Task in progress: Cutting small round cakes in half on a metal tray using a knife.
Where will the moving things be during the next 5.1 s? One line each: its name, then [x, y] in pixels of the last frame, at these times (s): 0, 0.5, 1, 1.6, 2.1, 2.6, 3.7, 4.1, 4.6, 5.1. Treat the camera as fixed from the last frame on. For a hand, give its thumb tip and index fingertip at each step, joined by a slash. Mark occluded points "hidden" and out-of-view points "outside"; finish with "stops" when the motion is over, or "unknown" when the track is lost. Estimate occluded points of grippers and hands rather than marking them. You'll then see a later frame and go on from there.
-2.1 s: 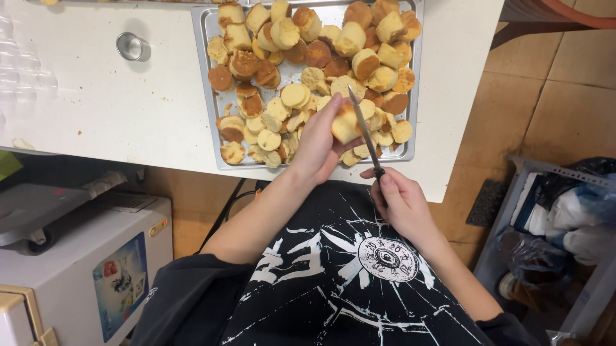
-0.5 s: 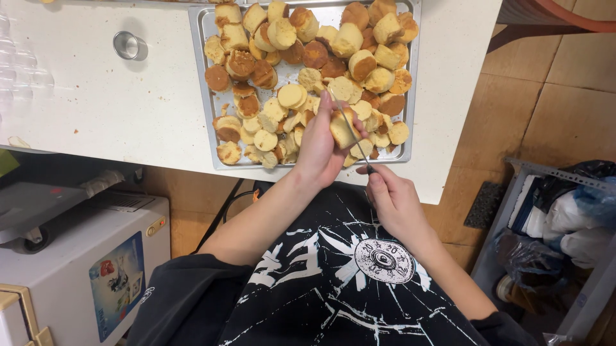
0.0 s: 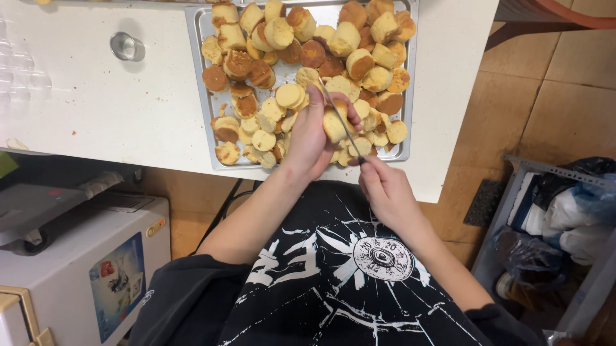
black-handled knife: [355, 147] [357, 152] [345, 140] [369, 153] [356, 157] [356, 155] [353, 151] [350, 148] [344, 143] [344, 146]
small round cake with browned end: [336, 123] [339, 125] [339, 125] [305, 134] [335, 134] [339, 130] [336, 129] [334, 125] [328, 121] [330, 122]
left hand: [308, 87]/[345, 102] [310, 93]/[351, 106] [310, 95]/[345, 103] [310, 116]/[309, 109] [314, 93]/[337, 114] [317, 92]/[341, 112] [302, 90]/[342, 116] [298, 87]/[340, 116] [290, 82]/[333, 108] [301, 82]/[334, 100]
right hand: [364, 164]/[352, 166] [366, 170]/[354, 172] [353, 152]/[344, 161] [377, 159]/[360, 169] [370, 177]/[352, 179] [368, 174]/[352, 175] [363, 169]/[349, 169] [361, 167]/[350, 171] [354, 160]/[346, 172] [353, 162]/[341, 171]

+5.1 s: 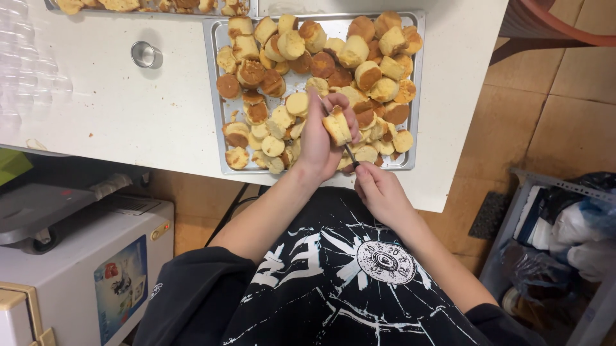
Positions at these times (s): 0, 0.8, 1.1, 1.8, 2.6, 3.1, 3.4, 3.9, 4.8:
black-handled knife: [349, 152] [372, 158] [371, 158] [385, 157] [399, 161] [377, 168] [366, 174] [370, 172] [371, 171]
small round cake with browned end: [337, 128] [307, 137] [290, 130] hidden hidden hidden hidden hidden hidden
small round cake with brown top: [368, 75] [368, 75] [368, 75] [368, 75] [368, 85] [346, 133] [339, 137] [347, 137] [347, 136]
left hand: [311, 89]/[342, 107] [311, 118]/[311, 115] [302, 136]/[296, 119] [302, 114]/[298, 102] [376, 105]/[372, 80] [332, 99]/[351, 119] [323, 98]/[348, 124] [330, 99]/[355, 121] [331, 98]/[356, 123]
right hand: [358, 168]/[346, 176] [384, 167]/[366, 179] [383, 168]/[366, 179] [397, 167]/[378, 177] [409, 176]/[388, 182] [383, 186]/[370, 182] [373, 192]/[363, 187] [377, 189]/[367, 184] [377, 188]/[367, 183]

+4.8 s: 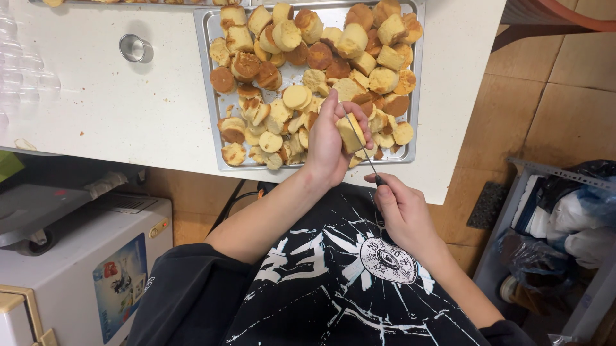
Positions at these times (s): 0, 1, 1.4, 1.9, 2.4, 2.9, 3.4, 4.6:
black-handled knife: [372, 167] [362, 149] [359, 154] [376, 150] [356, 159] [357, 158] [357, 159] [375, 151]
small round cake with brown top: [350, 134] [355, 135] [334, 131] [302, 132] [337, 132] [340, 131] [340, 130] [306, 121]
left hand: [330, 92]/[357, 118] [326, 91]/[364, 116] [341, 137]/[336, 109] [314, 132]/[307, 108] [318, 92]/[336, 119] [320, 91]/[339, 118] [305, 91]/[342, 120] [307, 133]/[309, 110]
right hand: [379, 184]/[368, 180] [370, 166]/[358, 170] [368, 163]/[351, 172] [387, 162]/[368, 170] [368, 178]/[351, 181] [368, 175]/[353, 176] [368, 176]/[355, 179] [388, 162]/[367, 173]

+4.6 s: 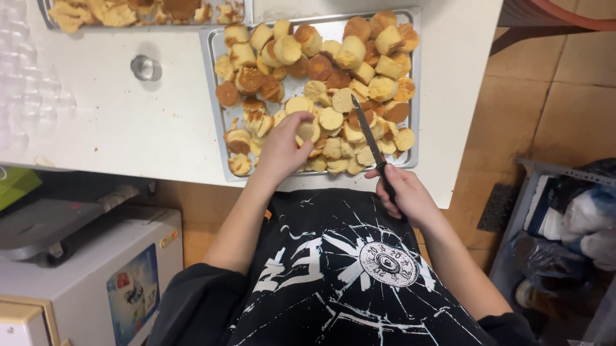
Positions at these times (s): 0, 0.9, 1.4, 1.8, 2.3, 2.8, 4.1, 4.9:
black-handled knife: [376, 156] [408, 159] [378, 167] [371, 165] [370, 160] [365, 154] [354, 160] [366, 168]
plump yellow round cake: [350, 52] [355, 52] [345, 127] [342, 127] [342, 118] [341, 120] [322, 147] [314, 143]
left hand: [308, 140]/[309, 119] [356, 74]/[359, 38] [334, 108]/[352, 110] [324, 93]/[352, 99] [326, 82]/[347, 85] [319, 87]/[347, 90] [326, 126]/[329, 111] [295, 103]/[316, 114]
right hand: [390, 165]/[369, 178] [419, 172]/[394, 178] [388, 186]/[367, 189] [380, 183]/[362, 185] [379, 182]/[363, 181] [375, 172]/[359, 173] [364, 169]/[348, 179] [378, 184]/[360, 190]

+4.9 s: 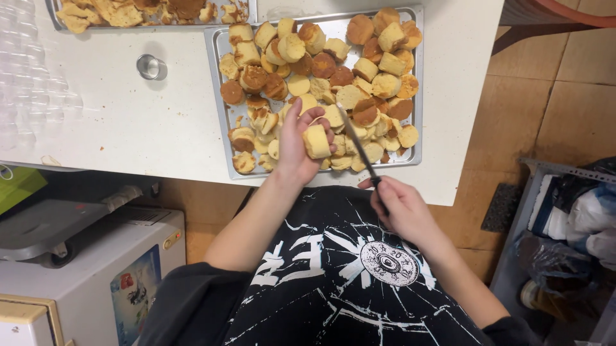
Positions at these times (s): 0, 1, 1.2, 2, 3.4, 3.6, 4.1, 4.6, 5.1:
black-handled knife: [369, 166] [366, 163] [365, 158] [355, 149] [354, 160] [352, 157] [349, 152] stops
plump yellow round cake: [317, 141] [343, 130] [345, 131] [343, 130] [329, 127] [331, 126] [333, 126] [334, 128] [338, 125]
left hand: [298, 102]/[319, 113] [323, 90]/[342, 102] [316, 87]/[342, 103] [301, 90]/[337, 88] [292, 91]/[323, 101] [297, 91]/[326, 102] [292, 91]/[329, 102] [286, 92]/[329, 94] [332, 101]/[333, 92]
right hand: [381, 183]/[363, 188] [375, 182]/[361, 180] [374, 177]/[359, 176] [362, 164]/[351, 169] [365, 179]/[348, 181] [364, 176]/[347, 178] [358, 169]/[345, 170] [358, 167]/[347, 171] [354, 161]/[341, 170]

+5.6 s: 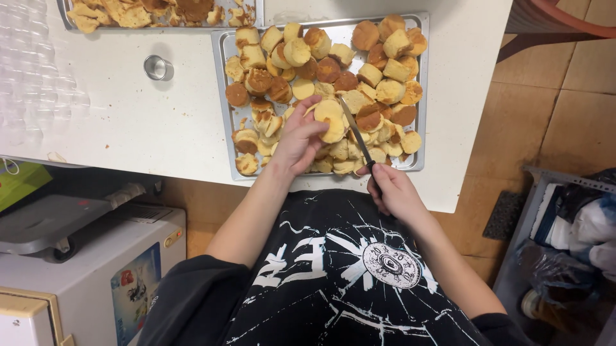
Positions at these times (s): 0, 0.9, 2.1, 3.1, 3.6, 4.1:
black-handled knife: [367, 156] [382, 162] [386, 166] [469, 169] [464, 155] [445, 164]
plump yellow round cake: [329, 120] [305, 134] hidden hidden hidden hidden
small pale round cake: [390, 91] [390, 91] [390, 91] [390, 91] [390, 91] [374, 119]
left hand: [325, 125]/[320, 97] [306, 147]/[299, 124] [262, 130]/[261, 122] [410, 101]/[388, 72] [406, 104]/[388, 87] [388, 121]/[387, 98]
right hand: [377, 167]/[359, 175] [394, 172]/[376, 181] [392, 177]/[373, 181] [478, 181]/[455, 185] [473, 166]/[448, 172] [458, 180]/[431, 185]

